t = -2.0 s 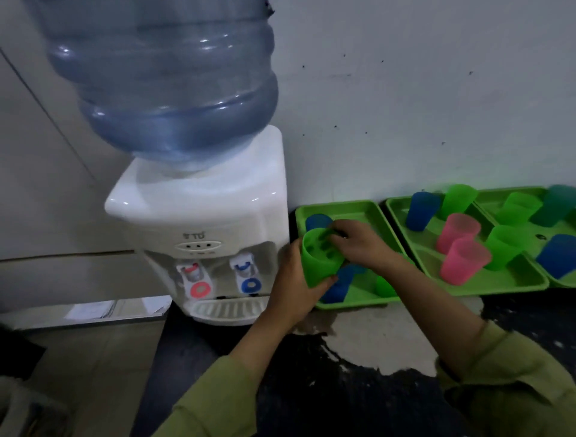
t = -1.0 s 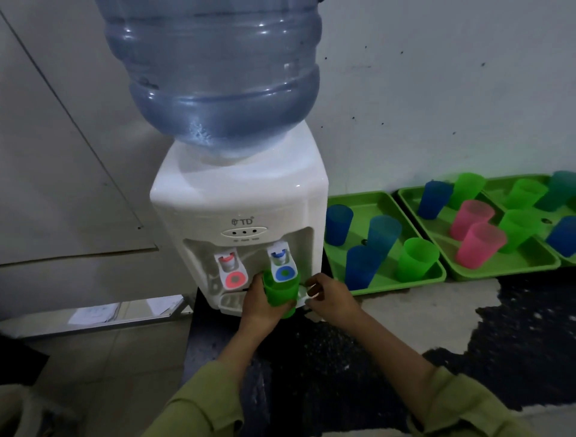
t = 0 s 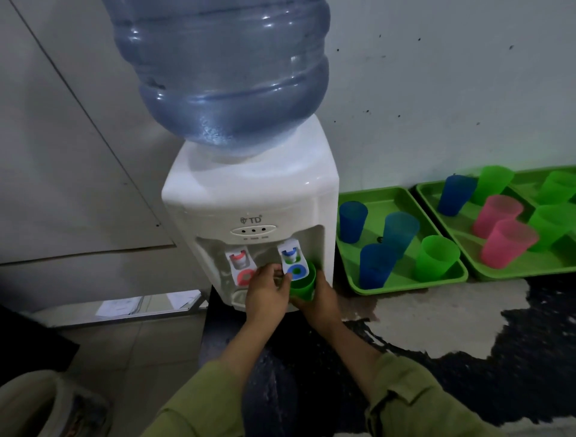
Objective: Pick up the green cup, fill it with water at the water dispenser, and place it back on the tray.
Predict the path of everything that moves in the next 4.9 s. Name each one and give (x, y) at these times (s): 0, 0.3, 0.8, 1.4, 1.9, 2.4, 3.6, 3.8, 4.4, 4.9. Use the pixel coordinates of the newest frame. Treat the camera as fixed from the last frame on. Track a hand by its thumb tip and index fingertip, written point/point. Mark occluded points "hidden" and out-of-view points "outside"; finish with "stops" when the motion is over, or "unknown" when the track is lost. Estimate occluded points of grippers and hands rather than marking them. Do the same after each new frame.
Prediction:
left hand: (289, 272)/(284, 271) (285, 272)/(281, 274) (283, 276)/(284, 280) (274, 263)/(282, 273) (276, 264)/(280, 277) (277, 265)/(283, 276) (275, 264)/(279, 276) (276, 264)/(279, 276) (278, 265)/(280, 274) (287, 273)/(280, 279)

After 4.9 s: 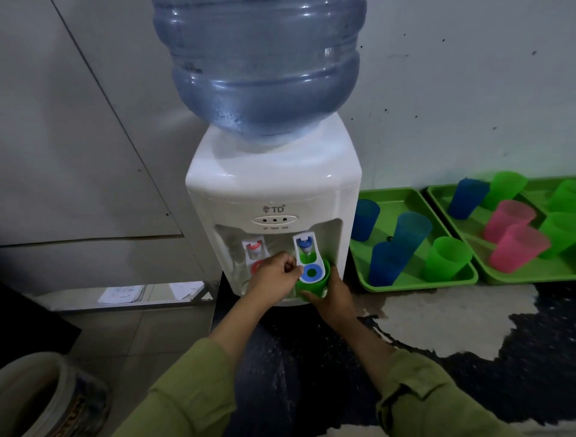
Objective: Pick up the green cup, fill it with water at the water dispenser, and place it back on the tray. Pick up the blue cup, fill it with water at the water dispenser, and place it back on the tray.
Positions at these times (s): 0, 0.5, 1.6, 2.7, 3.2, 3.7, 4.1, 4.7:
green plastic cup: (314, 279) (315, 285) (430, 216) (416, 208) stops
blue plastic cup: (364, 220) (364, 220) (364, 220) (371, 213) (365, 216) (388, 194) (389, 229) (291, 306)
left hand: (301, 266)/(294, 271) (296, 264)/(291, 264) (390, 246)/(390, 248) (376, 204)/(368, 197) (380, 216)/(356, 201) (403, 193)/(375, 173) (408, 237)/(380, 198) (304, 315)/(280, 282)
right hand: (300, 293)/(317, 265) (302, 300)/(320, 278) (411, 230)/(435, 208) (414, 221)/(421, 204) (422, 210)/(433, 186) (403, 208)/(410, 174) (382, 252)/(391, 214) (286, 327)/(293, 288)

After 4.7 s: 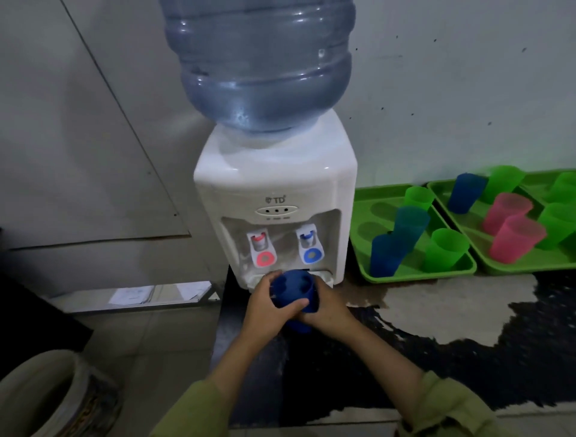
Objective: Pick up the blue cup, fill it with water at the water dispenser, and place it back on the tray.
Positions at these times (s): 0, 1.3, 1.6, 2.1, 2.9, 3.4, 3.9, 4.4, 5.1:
blue plastic cup: (294, 295) (263, 275) stops
left hand: (306, 302)/(283, 272) (275, 277)/(258, 254) stops
right hand: (290, 313)/(296, 277) (273, 259)/(277, 268) (273, 240)/(277, 254) (299, 202)/(304, 203) (294, 200)/(311, 168) (298, 199)/(311, 168) (280, 227)/(288, 229) (273, 233)/(277, 253) (273, 246)/(277, 256)

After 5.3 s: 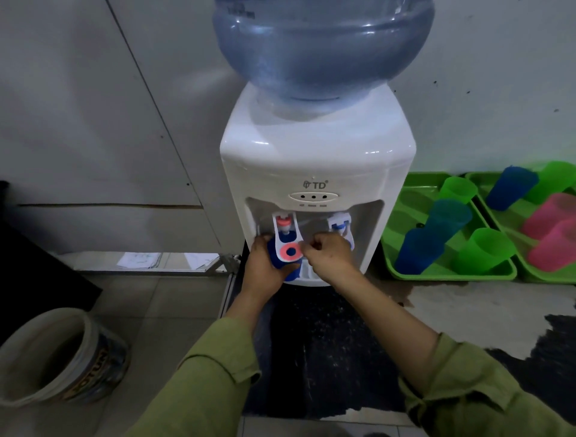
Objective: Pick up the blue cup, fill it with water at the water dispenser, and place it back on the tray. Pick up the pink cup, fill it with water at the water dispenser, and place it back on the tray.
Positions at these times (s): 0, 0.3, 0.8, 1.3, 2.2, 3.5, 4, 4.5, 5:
blue plastic cup: (284, 260) (284, 259) (285, 268) (320, 282) (441, 173) (403, 198) stops
pink plastic cup: (556, 246) (556, 246) (556, 246) (556, 246) (556, 246) (556, 246) (556, 246) (555, 245) outside
left hand: (298, 265)/(279, 242) (297, 265)/(276, 241) (297, 282)/(273, 250) (336, 297)/(307, 257) (473, 172)/(430, 147) (422, 194)/(400, 173) (566, 213)/(545, 182) outside/(558, 217) outside
right hand: (302, 243)/(310, 256) (297, 239)/(300, 251) (325, 258)/(327, 261) (389, 237)/(393, 237) (499, 191)/(498, 184) (512, 211)/(499, 211) outside outside outside

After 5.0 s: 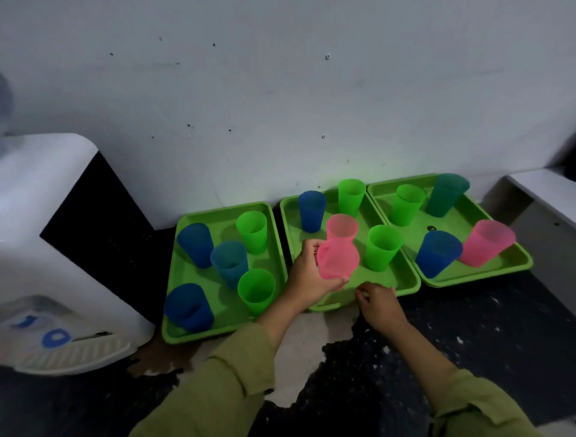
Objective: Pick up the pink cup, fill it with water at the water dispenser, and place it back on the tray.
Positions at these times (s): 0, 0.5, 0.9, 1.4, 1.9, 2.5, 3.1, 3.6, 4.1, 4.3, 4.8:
pink plastic cup: (337, 261) (252, 281) (132, 347) (41, 379) (24, 356) (3, 362) (15, 362) (17, 353) (22, 350) stops
left hand: (349, 281)/(324, 247) (259, 313)/(232, 259) (105, 371)/(91, 325) outside outside (2, 380)/outside (7, 378)/outside (9, 374)/outside (12, 371)/outside stops
right hand: (356, 291)/(358, 292) (236, 320)/(251, 261) (95, 388)/(124, 331) outside/(38, 365) outside/(25, 336) outside/(8, 345) outside outside/(9, 347) (48, 290)/(75, 272) (55, 293)/(77, 278) (59, 294)/(82, 276)

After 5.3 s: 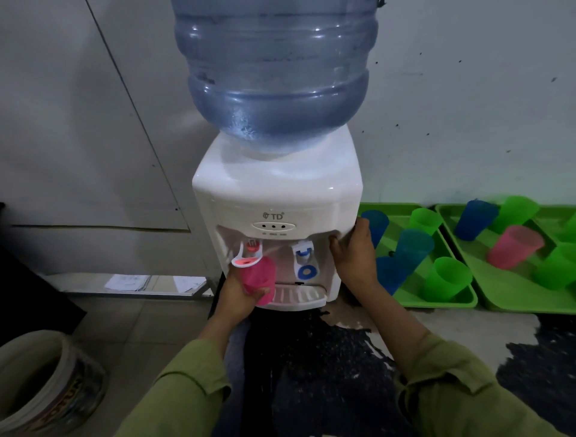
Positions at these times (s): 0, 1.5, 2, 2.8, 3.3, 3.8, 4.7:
pink plastic cup: (259, 279) (256, 279) (255, 279) (255, 285) (265, 305) (350, 332) (552, 262)
red tap lever: (248, 257) (248, 257) (248, 257) (257, 266) (258, 266) (258, 266) hidden
left hand: (269, 290)/(249, 261) (269, 294)/(254, 264) (264, 293)/(253, 264) (268, 296)/(252, 267) (275, 323)/(258, 289) (360, 360)/(347, 308) (573, 280)/(535, 248)
right hand: (333, 236)/(348, 224) (315, 252)/(332, 238) (257, 247)/(268, 269) (262, 264)/(270, 271) (309, 307)/(312, 309) (399, 332)/(402, 324) (570, 301)/(570, 290)

